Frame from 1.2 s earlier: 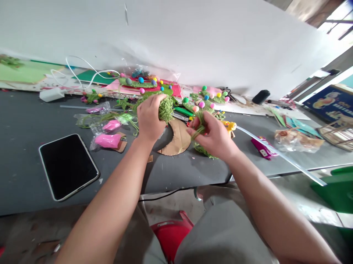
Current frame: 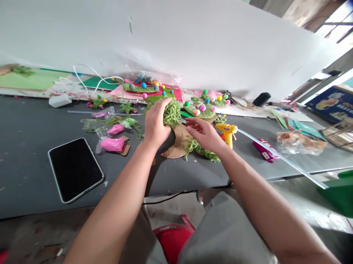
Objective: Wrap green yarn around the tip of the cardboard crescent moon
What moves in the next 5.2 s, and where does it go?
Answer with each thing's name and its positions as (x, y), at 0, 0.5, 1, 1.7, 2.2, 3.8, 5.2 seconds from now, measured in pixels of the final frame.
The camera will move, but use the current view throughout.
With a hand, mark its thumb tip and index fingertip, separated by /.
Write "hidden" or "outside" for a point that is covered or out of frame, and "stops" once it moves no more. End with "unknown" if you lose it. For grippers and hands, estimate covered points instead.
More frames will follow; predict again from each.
large green yarn bundle: (170, 114) (178, 112) (179, 119) (172, 117) (178, 120) (167, 115) (154, 114)
left hand: (167, 120)/(174, 101) (174, 106)/(166, 107) (166, 105)/(166, 111) (162, 108)/(160, 109) (172, 111)/(173, 113) (172, 111)/(164, 106) (148, 107)/(130, 93)
right hand: (186, 127)/(184, 125) (191, 118)/(193, 113) (180, 129)/(191, 109) (191, 127)/(182, 117) unknown

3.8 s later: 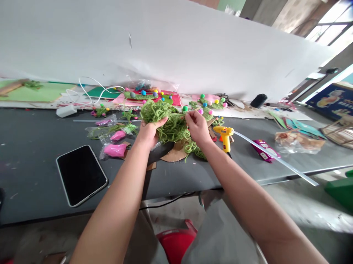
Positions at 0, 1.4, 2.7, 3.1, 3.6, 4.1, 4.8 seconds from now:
large green yarn bundle: (165, 121) (154, 122) (150, 121) (153, 123) (161, 123) (155, 125) (158, 124)
left hand: (170, 117)/(163, 112) (148, 114)/(131, 102) (145, 114)/(138, 103) (140, 109)/(140, 106) (155, 112)/(160, 108) (147, 109)/(149, 108) (154, 113)/(160, 111)
right hand: (185, 115)/(185, 120) (199, 112)/(201, 120) (197, 143)/(214, 150) (194, 154)/(196, 148) (160, 132)/(162, 136) (214, 116)/(204, 125) (161, 136)/(166, 134)

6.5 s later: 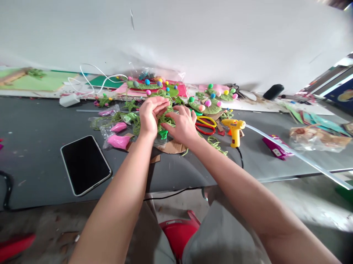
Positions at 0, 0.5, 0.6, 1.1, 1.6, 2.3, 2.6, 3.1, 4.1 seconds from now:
loose length of green yarn: (185, 151) (185, 151) (185, 139) (191, 139) (190, 138) (193, 138) (194, 139) (195, 137) (201, 136)
left hand: (157, 102)/(162, 100) (154, 101)/(159, 99) (152, 100)/(155, 98) (152, 100)/(153, 98) (156, 106)/(157, 101) (120, 90)/(128, 95) (137, 91)/(135, 93) (183, 116)/(183, 118) (198, 130)/(192, 134)
right hand: (164, 123)/(166, 118) (168, 116)/(167, 121) (174, 112)/(174, 118) (226, 89)/(223, 96) (198, 108)/(199, 115) (197, 121)/(196, 120) (217, 88)/(211, 106) (234, 67)/(227, 88) (205, 91)/(203, 92)

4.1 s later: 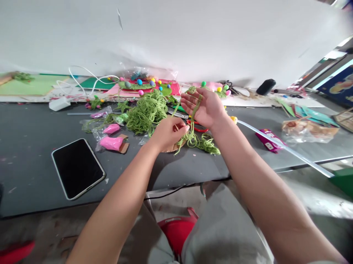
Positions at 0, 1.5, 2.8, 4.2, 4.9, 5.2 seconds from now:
loose length of green yarn: (190, 133) (184, 135) stops
left hand: (190, 128)/(184, 133) (94, 80)/(101, 86) (98, 83)/(149, 86) (192, 137)/(193, 123) (150, 100)/(156, 105) (158, 106)/(160, 108)
right hand: (195, 88)/(193, 90) (197, 97)/(192, 91) (189, 101)/(183, 109) (284, 46)/outside (207, 108)/(212, 121) (250, 82)/(245, 104)

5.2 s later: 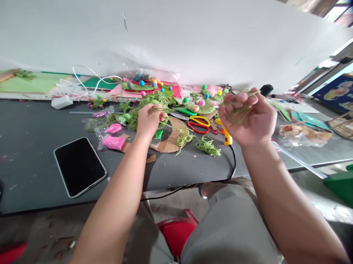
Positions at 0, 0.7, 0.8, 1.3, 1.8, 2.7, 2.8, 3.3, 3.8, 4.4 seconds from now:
left hand: (161, 107)/(163, 110) (165, 114)/(164, 114) (165, 114)/(164, 114) (163, 113)/(165, 115) (130, 92)/(135, 95) (162, 106)/(163, 112) (165, 107)/(166, 113) (172, 110)/(170, 116) (164, 111)/(162, 117) (164, 112)/(162, 118)
right hand: (251, 87)/(245, 108) (204, 106)/(208, 121) (208, 102)/(210, 119) (225, 88)/(224, 109) (226, 87)/(218, 110) (193, 125)/(200, 123) (186, 128)/(193, 119) (174, 120)/(179, 126) (199, 106)/(207, 114) (201, 97)/(193, 111)

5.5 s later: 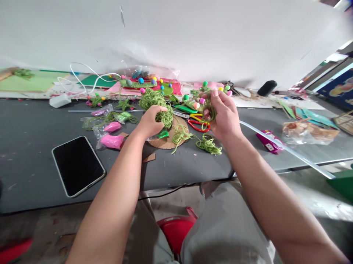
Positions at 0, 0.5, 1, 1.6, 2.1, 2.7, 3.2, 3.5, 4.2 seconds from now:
loose length of green yarn: (183, 134) (181, 134) (180, 135) (172, 141) (171, 142) (162, 146) (151, 154) (150, 157) (152, 156)
red and yellow scissors: (196, 122) (196, 122) (196, 122) (196, 122) (194, 120) (196, 121) (190, 127) (179, 127) (191, 113)
left hand: (160, 123)/(167, 112) (164, 116)/(163, 112) (156, 118)/(162, 109) (147, 119)/(148, 117) (144, 141)/(145, 139) (122, 153)/(122, 149) (117, 156)/(117, 153) (119, 159)/(120, 155) (121, 163)/(123, 160)
right hand: (216, 85)/(206, 100) (188, 109)/(195, 117) (175, 125)/(183, 133) (185, 156)/(181, 160) (199, 125)/(198, 120) (201, 126)/(202, 122) (189, 128)/(192, 118) (184, 128)/(184, 123) (193, 120)/(196, 115)

